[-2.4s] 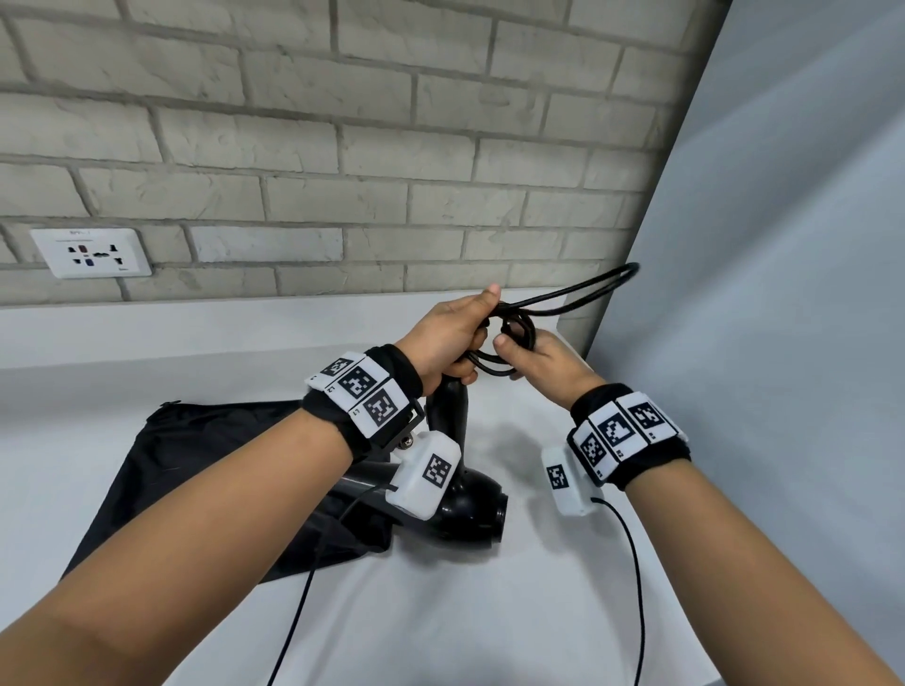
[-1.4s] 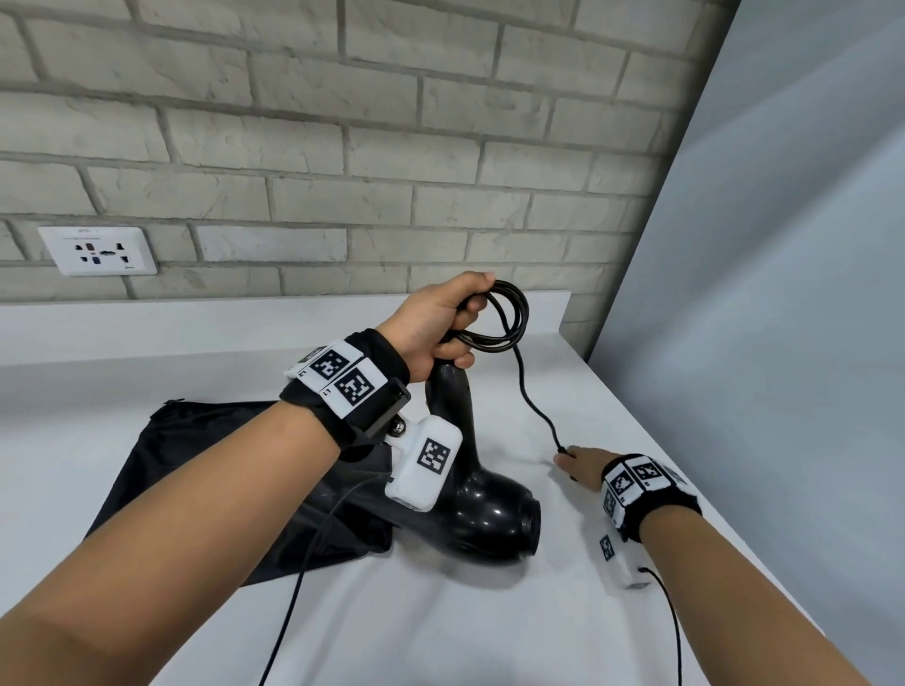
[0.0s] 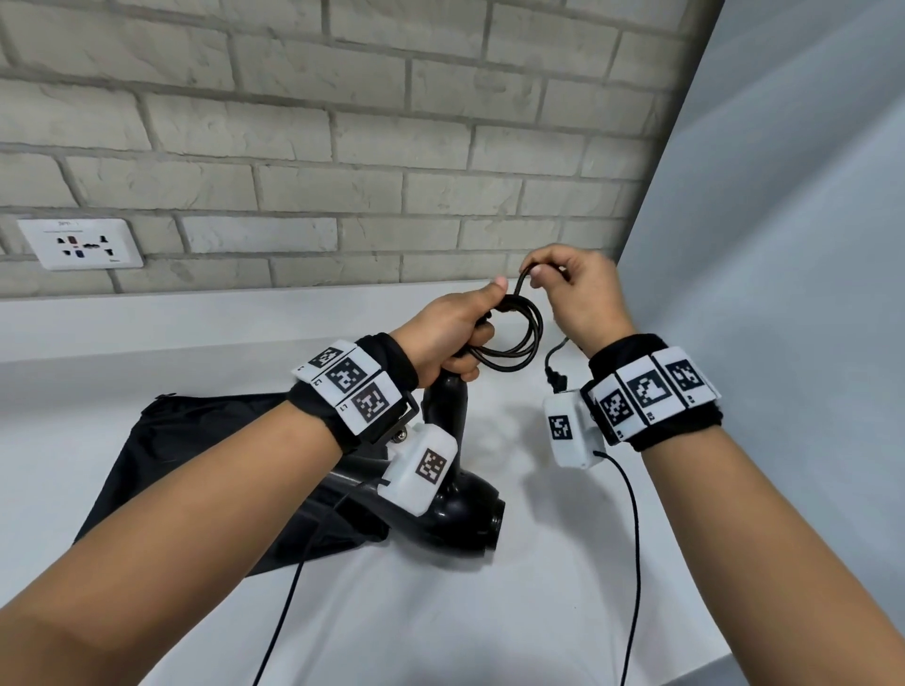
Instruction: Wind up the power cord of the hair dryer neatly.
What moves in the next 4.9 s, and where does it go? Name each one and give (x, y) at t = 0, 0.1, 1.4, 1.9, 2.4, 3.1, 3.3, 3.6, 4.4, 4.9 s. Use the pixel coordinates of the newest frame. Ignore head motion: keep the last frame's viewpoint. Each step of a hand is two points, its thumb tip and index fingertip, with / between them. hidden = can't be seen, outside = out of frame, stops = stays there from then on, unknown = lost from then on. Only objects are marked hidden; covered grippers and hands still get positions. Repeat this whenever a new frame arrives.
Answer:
black hair dryer: (450, 488) (447, 489) (454, 466) (452, 469) (454, 472) (448, 448) (448, 446) (446, 449) (457, 467) (459, 476)
black power cord with plug: (512, 332) (517, 338) (489, 294) (489, 302) (491, 303) (464, 297) (462, 292) (452, 290) (485, 293) (498, 303)
left hand: (505, 275)/(502, 317) (515, 285)/(511, 325) (470, 237)/(479, 284) (472, 248)/(487, 291) (475, 264)/(480, 294) (438, 273)/(447, 292) (434, 268)/(441, 287) (427, 267)/(434, 286) (453, 271)/(467, 294) (467, 279)/(486, 290)
right hand: (537, 267)/(518, 270) (533, 261)/(512, 265) (503, 282)/(495, 269) (508, 287)/(490, 291) (511, 258)/(492, 290) (523, 452)/(492, 428) (510, 464)/(476, 434) (504, 467)/(496, 462) (490, 305)/(502, 293) (490, 308)/(502, 283)

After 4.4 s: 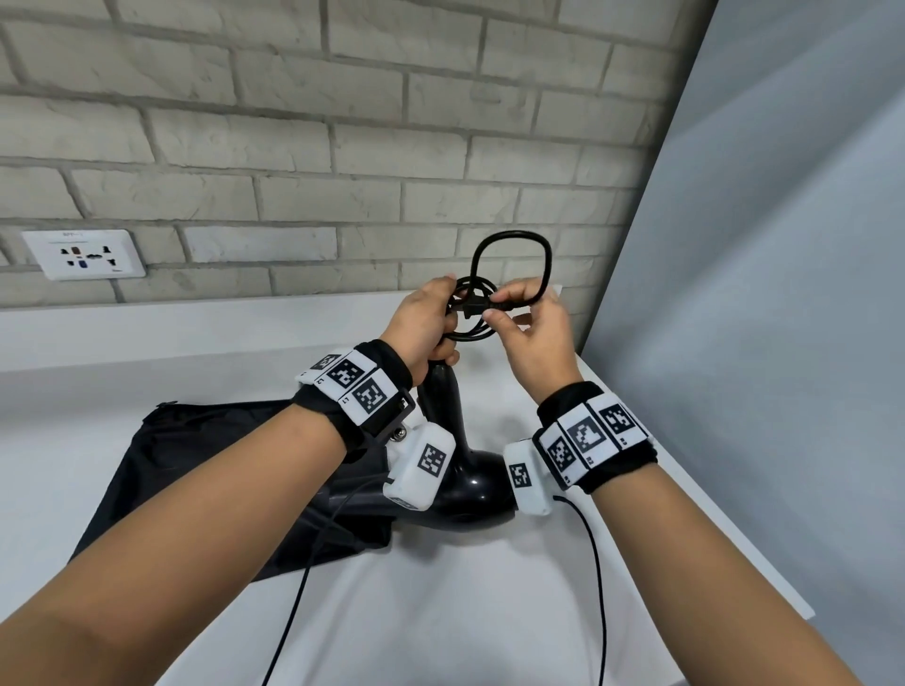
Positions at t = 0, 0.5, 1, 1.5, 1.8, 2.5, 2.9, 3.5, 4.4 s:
black hair dryer: (455, 471) (457, 481) (455, 486) (450, 478) (447, 476) (452, 472) (454, 506) (461, 469) (462, 462)
black power cord with plug: (481, 300) (494, 309) (505, 321) (483, 312) (476, 308) (490, 314) (517, 356) (499, 310) (507, 306)
left hand: (450, 279)/(463, 301) (464, 286)/(482, 296) (478, 292)/(497, 308) (461, 278)/(485, 312) (466, 265)/(463, 299) (471, 261)/(477, 305) (505, 314)/(497, 339) (476, 271)/(486, 303) (490, 266)/(491, 299)
right hand: (487, 311)/(497, 300) (486, 314)/(498, 290) (495, 317)/(490, 293) (495, 374)/(508, 388) (536, 429)/(543, 451) (494, 341)/(485, 337) (525, 306)/(512, 317) (516, 302)/(529, 292) (523, 289)/(502, 275)

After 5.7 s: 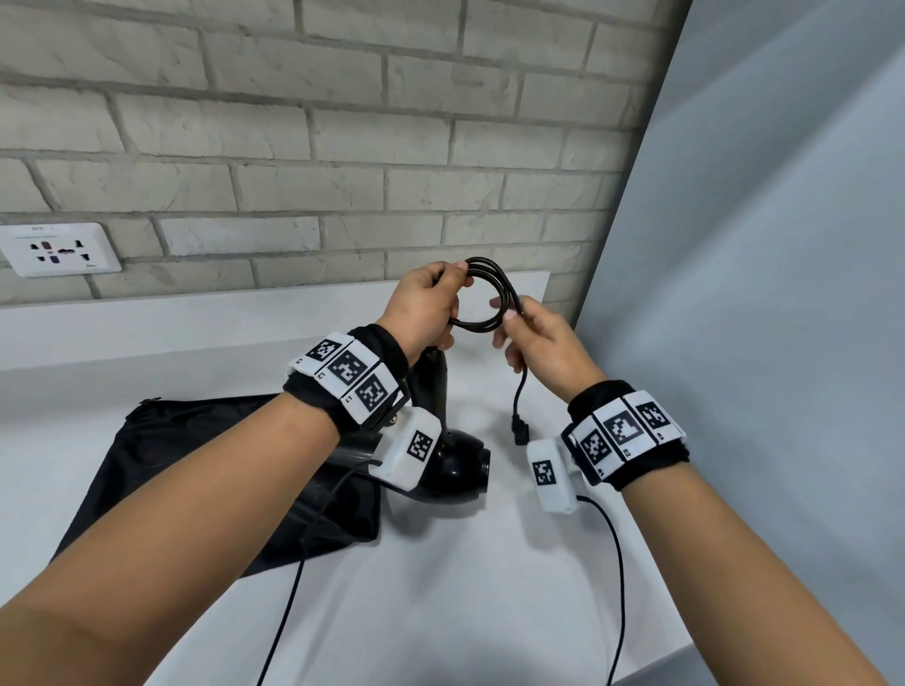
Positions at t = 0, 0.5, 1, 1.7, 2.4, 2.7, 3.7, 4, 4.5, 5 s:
black hair dryer: (440, 448) (440, 431) (440, 445) (453, 463) (453, 457) (447, 461) (459, 486) (474, 464) (468, 451) (447, 416)
black power cord with plug: (484, 296) (458, 279) (471, 279) (502, 293) (484, 302) (486, 306) (528, 322) (513, 301) (491, 297) (442, 263)
left hand: (461, 259)/(471, 286) (435, 253)/(449, 262) (443, 262)/(454, 266) (477, 267)/(495, 261) (477, 260)/(473, 277) (482, 276)/(484, 284) (525, 278)/(527, 302) (495, 249)/(506, 286) (475, 258)/(482, 289) (407, 234)/(425, 258)
right hand: (505, 313)/(485, 306) (512, 402)/(514, 411) (489, 280)/(494, 262) (487, 315)/(484, 272) (518, 389)/(516, 405) (492, 359)/(475, 343) (536, 255)/(523, 256) (518, 274)/(506, 260) (516, 290)/(512, 289) (533, 331)/(518, 329)

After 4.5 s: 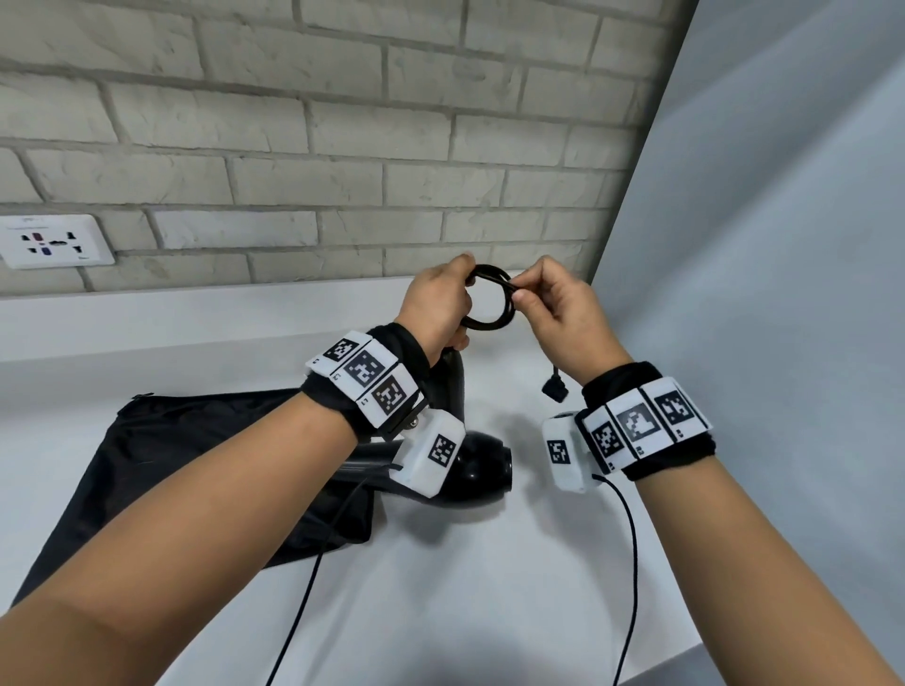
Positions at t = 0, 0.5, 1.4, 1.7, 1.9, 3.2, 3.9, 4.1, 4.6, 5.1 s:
black hair dryer: (462, 454) (441, 418) (452, 470) (444, 468) (440, 455) (451, 469) (461, 447) (458, 436) (458, 454) (454, 457)
black power cord with plug: (488, 297) (439, 261) (499, 307) (489, 301) (482, 302) (503, 305) (483, 281) (466, 273) (479, 288) (498, 304)
left hand: (472, 257)/(479, 289) (404, 231)/(421, 256) (472, 263)/(484, 299) (469, 241)/(473, 287) (483, 256)/(467, 277) (491, 250)/(501, 292) (478, 233)/(470, 266) (455, 227)/(452, 263) (450, 253)/(459, 284) (479, 254)/(487, 287)
right hand: (514, 290)/(510, 289) (531, 332)/(516, 329) (490, 306)/(493, 268) (500, 327)/(488, 338) (516, 371)/(512, 404) (518, 264)/(499, 256) (529, 298)/(522, 308) (528, 325)/(514, 327) (510, 272)/(514, 263) (502, 310)/(514, 289)

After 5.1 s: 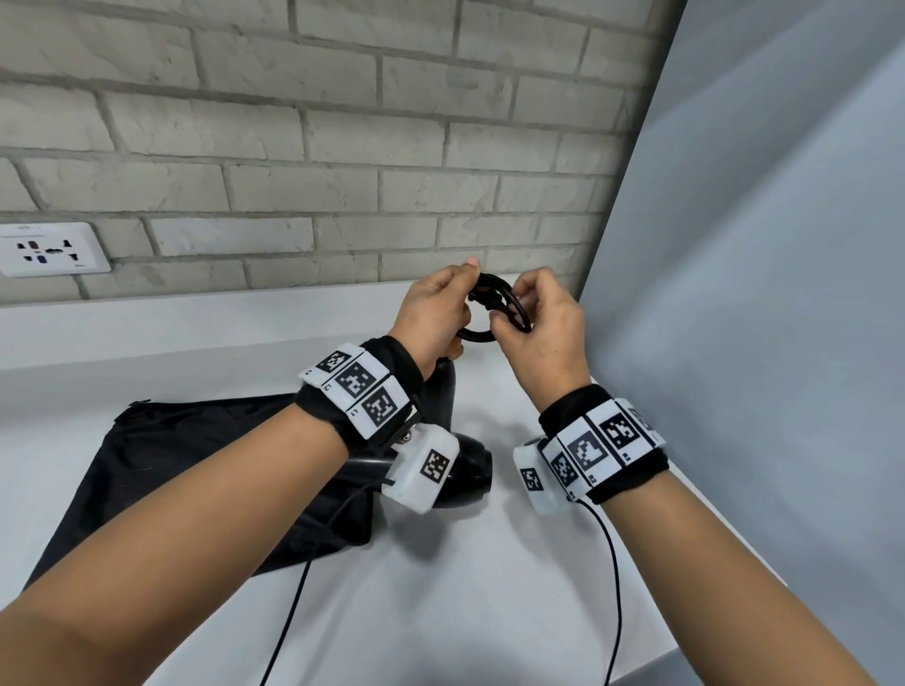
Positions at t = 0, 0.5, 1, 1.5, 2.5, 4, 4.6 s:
black hair dryer: (452, 457) (466, 484) (466, 477) (458, 468) (466, 465) (462, 456) (469, 465)
black power cord with plug: (493, 307) (499, 306) (489, 301) (493, 315) (497, 313) (495, 304) (491, 288)
left hand: (475, 258)/(483, 290) (482, 256)/(491, 294) (479, 237)/(479, 289) (492, 282)/(478, 300) (485, 260)/(495, 296) (487, 256)/(484, 287) (475, 234)/(482, 273)
right hand: (498, 312)/(509, 292) (489, 322)/(488, 273) (519, 349)/(516, 362) (503, 346)/(492, 347) (515, 284)/(502, 282) (504, 302)/(516, 274) (496, 312)/(491, 299)

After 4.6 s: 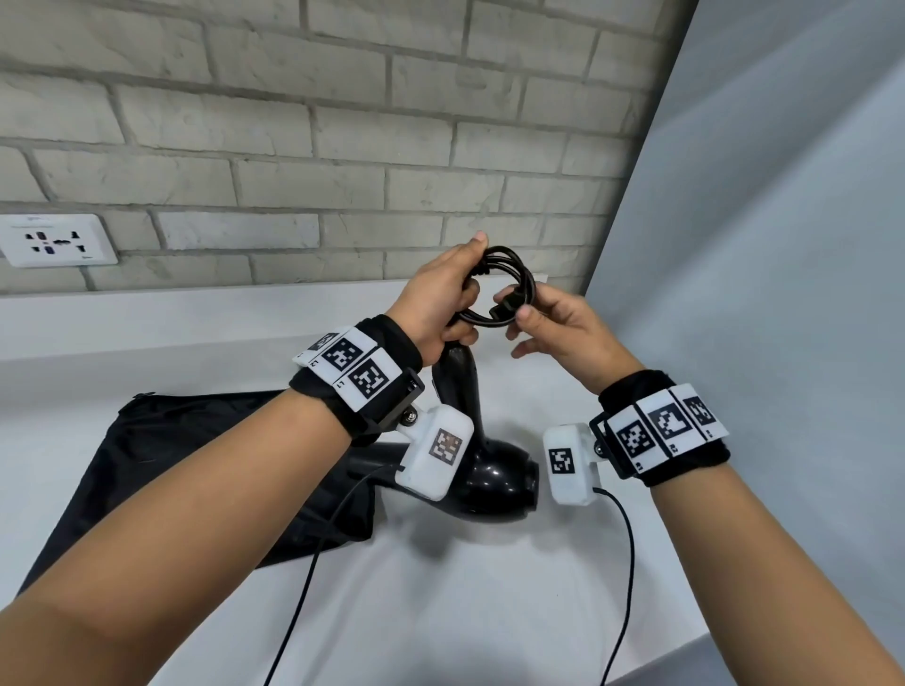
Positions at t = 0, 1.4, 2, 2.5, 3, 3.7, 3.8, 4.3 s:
black hair dryer: (472, 463) (464, 482) (468, 496) (489, 445) (477, 429) (481, 467) stops
black power cord with plug: (498, 287) (503, 316) (528, 336) (511, 294) (490, 280) (503, 290) (502, 290) (513, 292)
left hand: (483, 233)/(489, 272) (511, 299)/(513, 286) (549, 308)/(532, 322) (518, 253)/(507, 283) (477, 238)/(480, 266) (516, 246)/(524, 282) (512, 247)/(510, 283) (522, 252)/(523, 275)
right hand: (503, 310)/(498, 298) (527, 343)/(510, 343) (574, 272)/(557, 271) (567, 287)/(544, 261) (529, 293)/(521, 272) (512, 324)/(512, 290) (511, 322)/(509, 287) (519, 311)/(527, 285)

